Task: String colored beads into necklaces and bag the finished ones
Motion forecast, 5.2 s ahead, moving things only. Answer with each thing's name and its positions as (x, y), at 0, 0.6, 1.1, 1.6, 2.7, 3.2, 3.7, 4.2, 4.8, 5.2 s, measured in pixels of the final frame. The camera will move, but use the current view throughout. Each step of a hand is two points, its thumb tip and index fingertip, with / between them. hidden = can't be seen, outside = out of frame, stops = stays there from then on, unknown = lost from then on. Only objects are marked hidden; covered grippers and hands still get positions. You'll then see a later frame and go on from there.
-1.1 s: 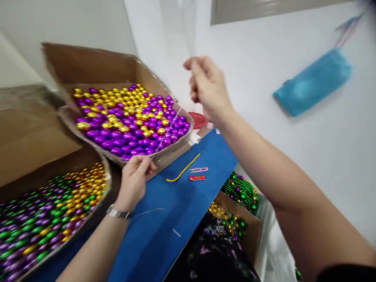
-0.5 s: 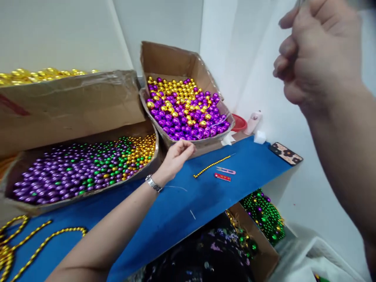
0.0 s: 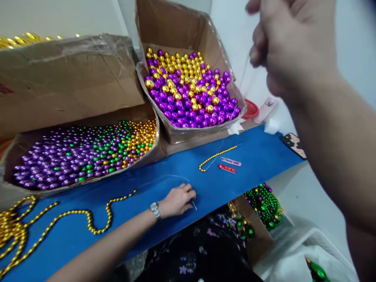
long beading needle: hidden outside (197, 142) (181, 152) (176, 149) (176, 149) (188, 137) (194, 133) (182, 141) (180, 144)
small green bead: hidden hidden hidden hidden (154, 137) (155, 134) (197, 145) (202, 141) (193, 147) (192, 149)
left hand: (193, 209)/(194, 204) (191, 193)/(191, 184) (127, 138)/(129, 140) (139, 152)/(142, 149) (152, 136)/(157, 132) (154, 133)/(158, 131) (172, 103)/(174, 104) (184, 95)/(183, 92) (156, 121)/(161, 119) (156, 124)/(160, 122)
right hand: outside/(254, 15) (245, 39)/(232, 43) (207, 154)/(203, 156) (191, 162)/(188, 166) (194, 157)/(188, 156) (196, 156)/(189, 154) (202, 148)/(196, 149) (206, 145)/(201, 147) (200, 151)/(194, 150) (199, 153)/(194, 152)

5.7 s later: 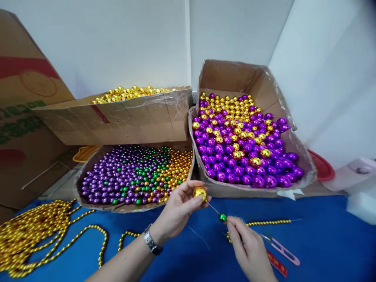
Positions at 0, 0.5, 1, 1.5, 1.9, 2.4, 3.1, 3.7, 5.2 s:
long beading needle: (213, 208) (202, 208) (203, 204) (203, 203) (201, 203) (203, 205) (197, 203) (201, 210) (200, 230)
small green bead: (223, 218) (213, 218) (217, 217) (215, 216) (214, 218) (216, 219) (211, 218) (210, 219) hidden
large gold bead: (200, 194) (199, 206) (208, 207) (207, 207) (205, 209) (207, 209) (201, 207) (201, 210) (215, 246)
small purple bead: hidden hidden hidden hidden hidden hidden (180, 185) (191, 201) (207, 254)
left hand: (202, 197)/(203, 185) (203, 212)/(203, 198) (156, 178)/(159, 177) (155, 177)/(159, 176) (161, 178)/(164, 177) (159, 192)/(163, 193) (179, 183)/(182, 181) (191, 199)/(191, 193) outside/(162, 256)
right hand: (232, 228)/(223, 222) (220, 230)/(213, 223) (222, 227)/(216, 225) (222, 226)/(215, 225) (220, 228)/(214, 225) (221, 230)/(215, 225) (219, 229)/(211, 224) (219, 229)/(212, 225) (214, 254)/(205, 236)

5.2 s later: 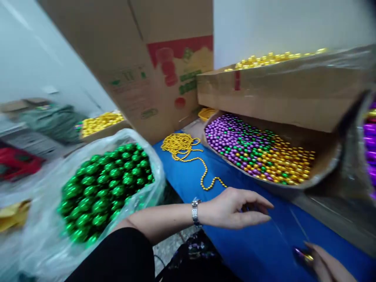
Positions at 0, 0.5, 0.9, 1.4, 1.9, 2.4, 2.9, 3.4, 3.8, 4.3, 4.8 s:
long beading needle: (300, 227) (283, 224) (269, 222) (250, 219) (244, 217) (252, 224) (257, 234) (260, 233) (261, 229) (264, 227) (266, 227)
large gold bead: (308, 257) (308, 261) (308, 264) (308, 269) stops
small purple bead: (298, 252) hidden hidden hidden hidden (287, 266) hidden hidden hidden hidden hidden
large green bead: hidden hidden (153, 158) (223, 186) (227, 188) (235, 198) (243, 215) (248, 213) (250, 207) (254, 205) (257, 205)
left hand: (270, 223)/(278, 210) (133, 177)/(131, 176) (148, 157)/(153, 150) (218, 177)/(230, 178) (233, 202)/(234, 179) (229, 201)/(245, 193) (247, 229)/(245, 189) (252, 229)/(252, 199) (255, 222)/(254, 196) (259, 218)/(258, 194) (261, 219)/(261, 195)

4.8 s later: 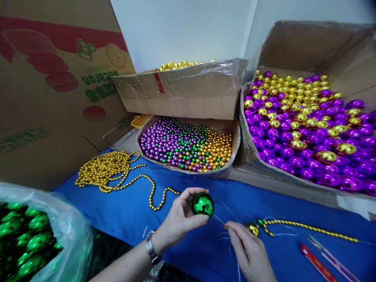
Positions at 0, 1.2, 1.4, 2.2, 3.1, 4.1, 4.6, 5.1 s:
long beading needle: (218, 219) (217, 223) (217, 223) (217, 225) (217, 224) (223, 208) (218, 211) (220, 214)
large green bead: (203, 206) (202, 206) (202, 206) (201, 205) (201, 205) (187, 190) (189, 195) (198, 203)
left hand: (208, 219)/(205, 193) (207, 218)/(204, 193) (207, 218)/(205, 194) (207, 218)/(206, 194) (204, 219)/(207, 193) (197, 203)/(190, 177) (194, 204)/(200, 183) (200, 214)/(214, 196)
right hand: (232, 233)/(224, 228) (231, 238)/(222, 231) (231, 238)/(222, 231) (232, 235)/(221, 235) (227, 235)/(219, 238) (252, 235)/(243, 224) (254, 236)/(240, 223) (253, 225)/(238, 216)

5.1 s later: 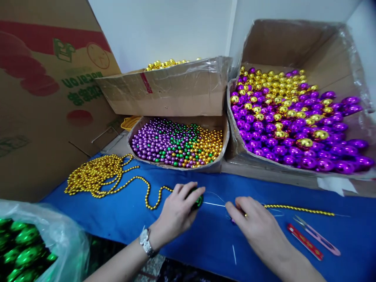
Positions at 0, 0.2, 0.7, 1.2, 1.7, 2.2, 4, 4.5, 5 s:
long beading needle: (214, 204) (216, 196) (214, 209) (213, 209) (216, 214) (216, 214) hidden hidden (202, 207)
large green bead: (195, 199) (185, 187) (186, 187) (189, 192) (199, 202) (199, 203) (176, 150) stops
left hand: (195, 207)/(207, 189) (188, 187)/(189, 174) (181, 184)/(187, 176) (188, 193)/(191, 178) (201, 212)/(199, 186) (202, 217)/(200, 187) unknown
right hand: (243, 210)/(230, 204) (246, 219)/(236, 212) (238, 230)/(227, 220) (236, 229)/(227, 222) (230, 226)/(221, 223) (230, 226)/(222, 223) unknown

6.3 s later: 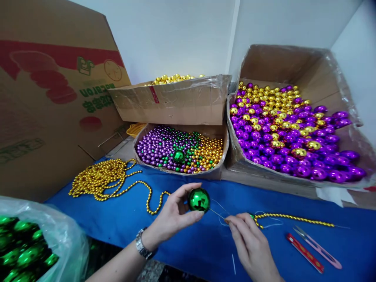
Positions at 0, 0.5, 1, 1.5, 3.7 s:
long beading needle: (217, 214) (218, 219) (215, 200) (224, 199) hidden
large green bead: (199, 201) (201, 206) (223, 210) (232, 210) hidden
left hand: (202, 214)/(200, 185) (207, 220)/(203, 192) (199, 164)/(201, 161) (217, 155)/(215, 155) (260, 128)/(261, 126)
right hand: (234, 229)/(225, 221) (232, 230)/(223, 225) (238, 228)/(230, 222) (247, 227)/(239, 221) unknown

